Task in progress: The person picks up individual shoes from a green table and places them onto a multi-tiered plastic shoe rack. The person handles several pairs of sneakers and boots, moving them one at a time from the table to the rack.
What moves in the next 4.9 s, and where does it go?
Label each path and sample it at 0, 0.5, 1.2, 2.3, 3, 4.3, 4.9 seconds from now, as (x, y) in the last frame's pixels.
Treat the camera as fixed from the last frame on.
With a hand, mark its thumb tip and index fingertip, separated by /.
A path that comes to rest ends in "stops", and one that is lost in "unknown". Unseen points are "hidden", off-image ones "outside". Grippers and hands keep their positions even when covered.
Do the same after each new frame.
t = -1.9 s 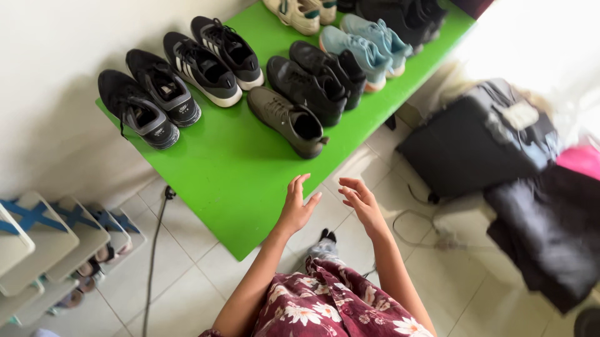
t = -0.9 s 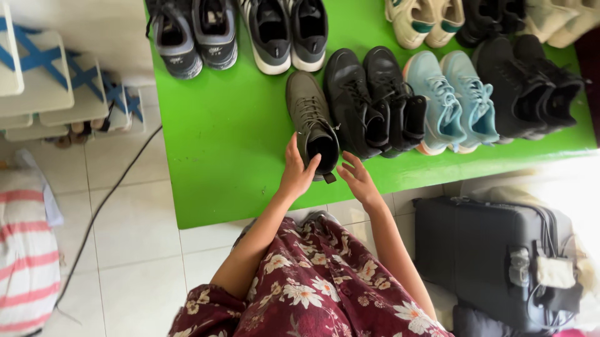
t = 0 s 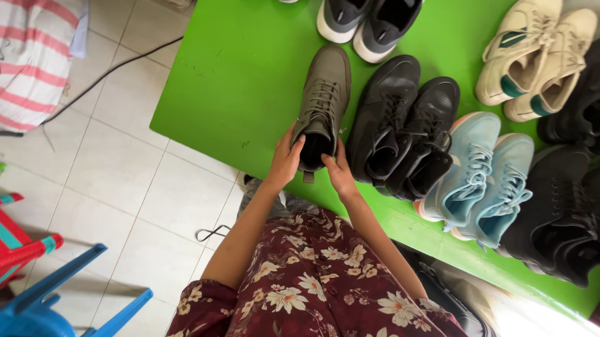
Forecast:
olive green lace-up boot: (322, 108) (316, 112) (300, 160) (236, 184) (113, 145) outside outside
left hand: (302, 136)/(293, 122) (289, 165)/(281, 139) (225, 275)/(227, 233) outside/(125, 319) outside outside outside
right hand: (324, 153)/(336, 133) (313, 177)/(328, 150) (256, 290)/(286, 251) outside/(201, 307) (9, 297)/(42, 234) outside outside

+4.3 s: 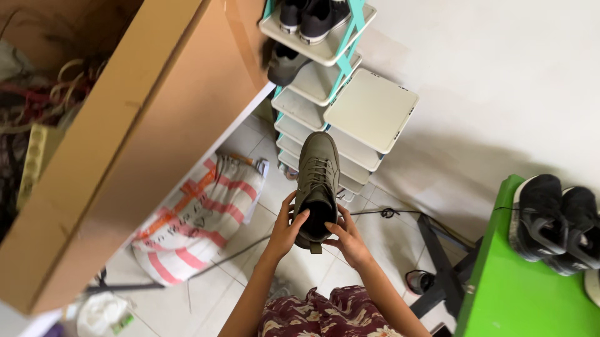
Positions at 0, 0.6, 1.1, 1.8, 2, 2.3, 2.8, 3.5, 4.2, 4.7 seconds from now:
olive green lace-up boot: (317, 189) (311, 133) (302, 106) (294, 91) (295, 91) (293, 92) (278, 104) (289, 102) stops
left hand: (306, 212)/(297, 192) (287, 130)/(288, 119) (284, 82)/(284, 74) (287, 80)/(271, 57) (287, 80)/(272, 62) (284, 81)/(271, 62) (290, 83)/(273, 74) (293, 82)/(284, 68) (266, 60)/(244, 38) (264, 60)/(248, 38)
right hand: (329, 223)/(333, 204) (311, 147)/(322, 142) (304, 99)/(320, 101) (311, 94)/(320, 97) (328, 96)/(336, 95) (336, 87)/(346, 73) (323, 86)/(335, 65) (311, 86)/(341, 64) (270, 85)/(305, 79) (270, 82)/(304, 75)

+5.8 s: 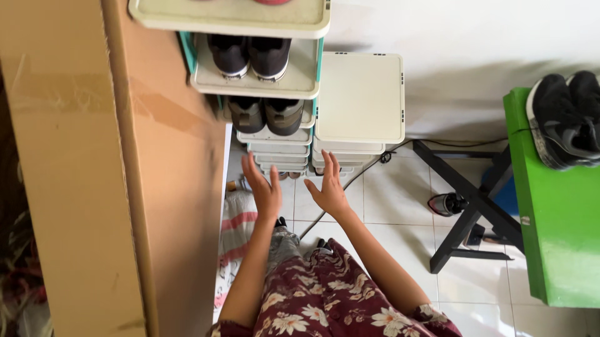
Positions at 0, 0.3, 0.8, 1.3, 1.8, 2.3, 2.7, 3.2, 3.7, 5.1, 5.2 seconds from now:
black sneaker with gray heel: (557, 122) (557, 122) (557, 122) (557, 122) (557, 122) (557, 122) (557, 122) (557, 122) (557, 122) (553, 147) (552, 144)
left hand: (273, 167)/(250, 153) (314, 206)/(291, 189) (337, 273)/(320, 242) outside/(333, 311) outside outside (553, 288)/(540, 263) (539, 200)/(524, 191) (541, 144)/(520, 137) (539, 109)/(528, 103) (539, 111)/(534, 98)
right hand: (305, 181)/(326, 150) (334, 200)/(356, 172) (349, 271)/(376, 251) outside outside outside (569, 304)/(585, 291) (568, 212)/(571, 204) (567, 156)/(566, 152) (576, 191)/(576, 186) (568, 186)/(566, 186)

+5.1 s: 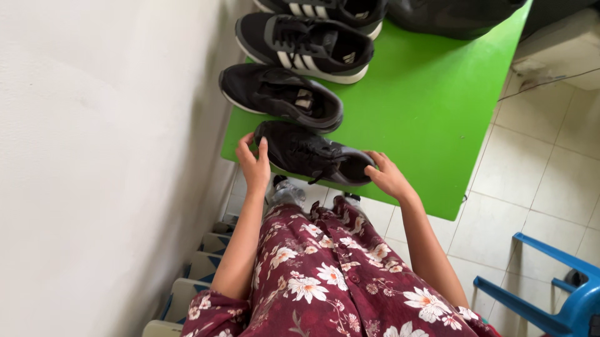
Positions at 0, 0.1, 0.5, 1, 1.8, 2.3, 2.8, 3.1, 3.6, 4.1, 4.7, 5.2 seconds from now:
black sneaker with gray heel: (313, 154) (309, 152) (294, 131) (284, 123) (285, 125) (293, 193) (310, 265) (322, 309) outside outside outside outside
left hand: (265, 140)/(253, 134) (267, 141)/(250, 129) (324, 150)/(285, 150) (314, 155)/(290, 145) (314, 157)/(286, 154) (338, 226)/(309, 224) (369, 299)/(336, 304) outside outside outside outside outside
right hand: (368, 170)/(365, 151) (360, 169)/(360, 156) (344, 153)/(337, 133) (328, 151)/(325, 136) (330, 153)/(323, 137) (349, 211)/(329, 194) (372, 279)/(347, 259) (381, 325)/(357, 304) outside outside outside outside

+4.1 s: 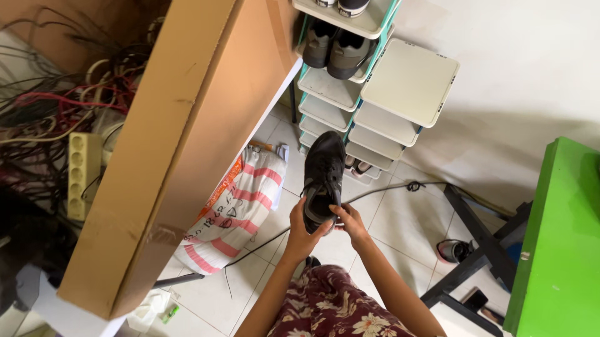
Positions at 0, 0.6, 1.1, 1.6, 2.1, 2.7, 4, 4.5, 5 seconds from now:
black sneaker with gray heel: (322, 180) (309, 122) (303, 96) (298, 104) hidden hidden (286, 72) (290, 70) (282, 61)
left hand: (329, 224)/(303, 197) (303, 169)/(294, 154) (296, 134)/(289, 119) (296, 118)/(287, 102) (280, 120)/(279, 119) (286, 114)/(281, 107) (295, 88)/(277, 73) (300, 86)/(283, 73) (295, 104)/(278, 86)
right hand: (333, 206)/(332, 209) (308, 158)/(316, 160) (296, 127)/(307, 128) (296, 123)/(306, 116) (286, 125)/(296, 113) (281, 126)/(297, 114) (307, 133)/(314, 106) (304, 133)/(312, 103) (300, 129)/(312, 100)

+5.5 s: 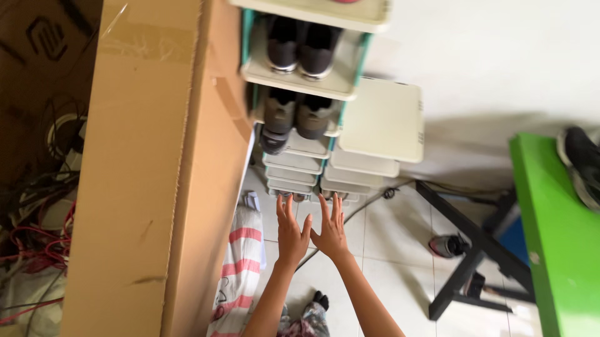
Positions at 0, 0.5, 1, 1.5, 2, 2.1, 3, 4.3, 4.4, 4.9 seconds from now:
black sneaker with gray heel: (581, 167) (581, 167) (581, 167) (581, 167) (581, 167) (581, 167) (581, 167) outside outside outside
left hand: (310, 216)/(289, 195) (387, 284)/(372, 249) outside outside outside outside outside/(594, 207) outside outside outside
right hand: (308, 229)/(322, 196) (380, 297)/(412, 269) outside outside outside outside outside outside outside outside

